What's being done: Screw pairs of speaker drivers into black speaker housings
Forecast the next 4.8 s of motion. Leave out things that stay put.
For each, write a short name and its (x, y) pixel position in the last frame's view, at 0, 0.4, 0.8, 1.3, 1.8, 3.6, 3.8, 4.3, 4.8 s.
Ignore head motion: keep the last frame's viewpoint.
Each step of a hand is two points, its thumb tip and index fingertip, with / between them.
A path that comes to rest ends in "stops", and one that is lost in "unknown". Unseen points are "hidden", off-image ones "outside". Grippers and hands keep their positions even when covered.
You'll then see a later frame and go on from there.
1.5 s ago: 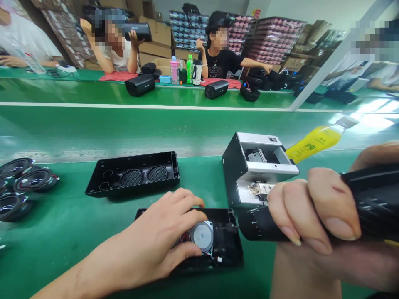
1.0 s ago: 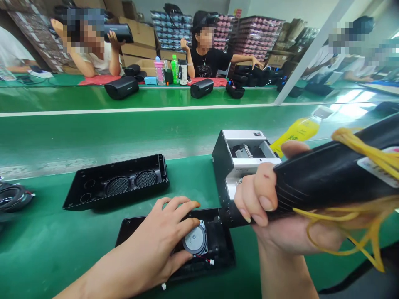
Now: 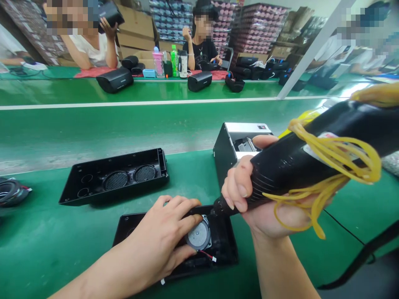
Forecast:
black electric screwdriver with yellow bands: (302, 158) (294, 157) (288, 158) (264, 162) (243, 174) hidden (188, 178) (190, 177) (174, 177)
left hand: (196, 242)/(203, 225) (194, 241)/(204, 223) (194, 242)/(204, 222) (194, 239)/(200, 225) (198, 241)/(199, 229) (165, 279)/(191, 234) (164, 274)/(190, 231) (164, 278)/(188, 230) (163, 278)/(187, 231)
right hand: (357, 167)/(265, 142) (343, 172)/(250, 145) (332, 172)/(243, 147) (282, 176)/(215, 167) (248, 179)/(202, 171) unknown

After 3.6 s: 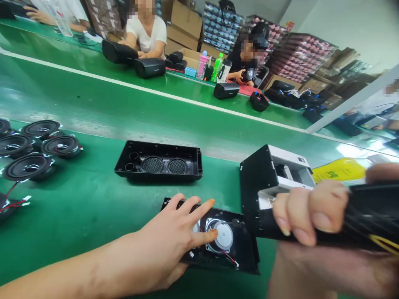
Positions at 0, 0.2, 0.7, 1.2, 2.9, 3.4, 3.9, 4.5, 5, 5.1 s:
black electric screwdriver with yellow bands: hidden (307, 198) (276, 192) (271, 189) hidden hidden outside outside outside outside
left hand: (187, 267)/(219, 235) (189, 262)/(219, 232) (191, 266)/(217, 230) (191, 266)/(217, 232) (180, 238)/(194, 224) (178, 237)/(194, 221) (179, 234)/(192, 217) stops

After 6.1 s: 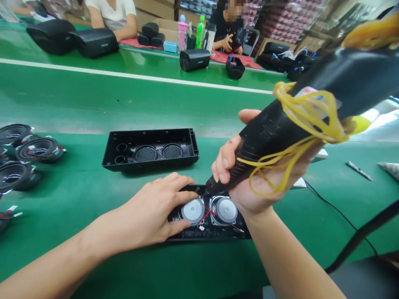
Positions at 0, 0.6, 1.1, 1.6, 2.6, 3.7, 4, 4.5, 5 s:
black electric screwdriver with yellow bands: (290, 120) (283, 125) (290, 123) (286, 122) (260, 142) outside outside hidden (271, 148)
left hand: (188, 218)/(198, 202) (188, 217)/(197, 201) (188, 218)/(198, 201) (188, 218)/(198, 202) (185, 216)/(199, 201) (189, 220)/(204, 204) (185, 220)/(201, 202) (188, 226)/(197, 206) (192, 231)/(189, 197)
right hand: (321, 114)/(245, 113) (307, 122)/(232, 120) (311, 126)/(237, 119) (295, 125)/(238, 118) (290, 165)/(213, 147) unknown

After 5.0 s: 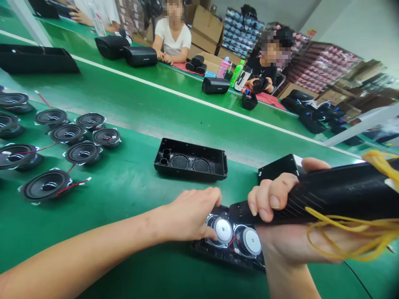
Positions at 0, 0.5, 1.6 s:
black electric screwdriver with yellow bands: (330, 196) (290, 184) (294, 189)
right hand: outside/(307, 161) (331, 207)/(269, 162) (332, 211)/(261, 170)

